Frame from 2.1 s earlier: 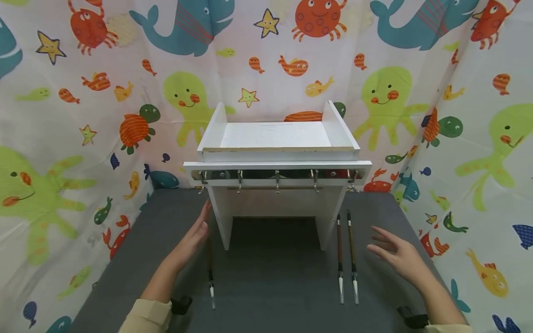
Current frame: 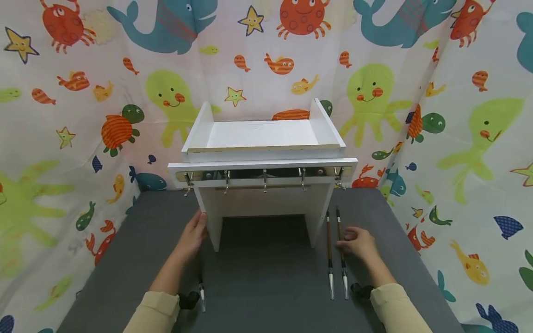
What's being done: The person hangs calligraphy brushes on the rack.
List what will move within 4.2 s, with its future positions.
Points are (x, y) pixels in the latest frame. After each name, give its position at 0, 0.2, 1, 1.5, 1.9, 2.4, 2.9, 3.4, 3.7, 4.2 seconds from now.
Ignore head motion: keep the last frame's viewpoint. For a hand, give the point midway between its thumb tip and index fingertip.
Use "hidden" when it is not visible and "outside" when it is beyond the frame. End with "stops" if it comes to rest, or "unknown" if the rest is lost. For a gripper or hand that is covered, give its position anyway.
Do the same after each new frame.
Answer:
brown calligraphy brush with white tip: (342, 253) (342, 253) (349, 244) (350, 238) (347, 236) (318, 249) (305, 254) stops
right hand: (343, 236) (343, 238) (349, 231) (349, 225) (343, 227) (317, 244) (304, 250) stops

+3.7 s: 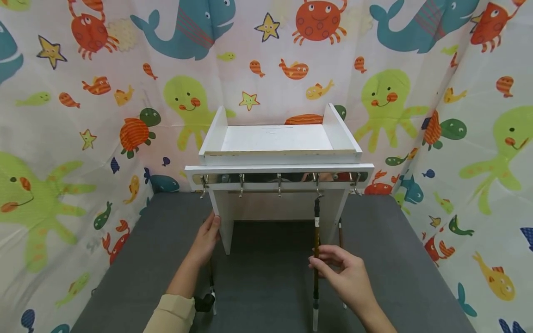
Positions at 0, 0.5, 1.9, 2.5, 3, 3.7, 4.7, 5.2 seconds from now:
brown calligraphy brush with white tip: (316, 262) (317, 261) (318, 263) (316, 258) (314, 259) (312, 257) (311, 226) (310, 228)
right hand: (313, 255) (314, 254) (315, 255) (311, 252) (311, 252) (309, 249) (313, 231) (343, 236)

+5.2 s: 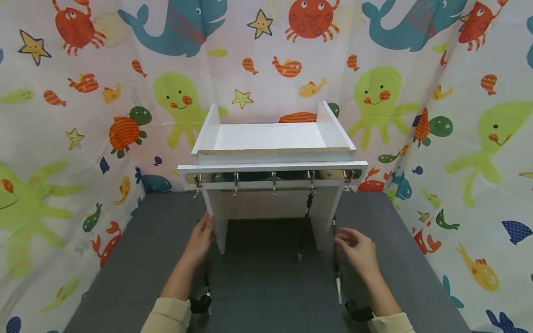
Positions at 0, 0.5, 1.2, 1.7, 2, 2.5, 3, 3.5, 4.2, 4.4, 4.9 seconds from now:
brown calligraphy brush with white tip: (336, 259) (335, 258) (338, 254) (345, 237) (355, 229) (317, 240) (286, 256) (282, 256) (275, 232) (275, 229) (270, 226)
right hand: (337, 233) (337, 244) (340, 243) (343, 227) (348, 225) (312, 244) (285, 260) (281, 257) (272, 238) (273, 236) (290, 242)

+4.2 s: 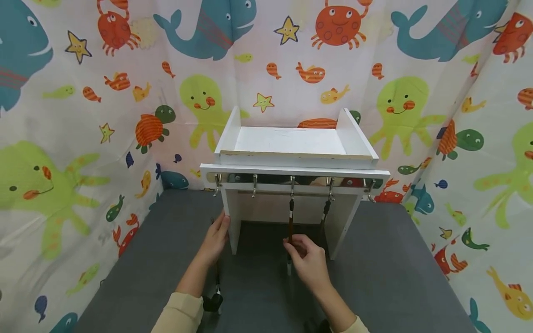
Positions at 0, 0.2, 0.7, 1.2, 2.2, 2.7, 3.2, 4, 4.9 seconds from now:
brown calligraphy brush with white tip: (218, 267) (218, 267) (218, 267) (218, 267) (211, 262) (206, 253) (198, 250) (207, 241) (234, 241)
left hand: (231, 209) (231, 209) (213, 212) (215, 243) (216, 253) (213, 246) (208, 245) (217, 243) (237, 249)
right hand: (287, 242) (288, 240) (305, 248) (356, 236) (341, 223) stops

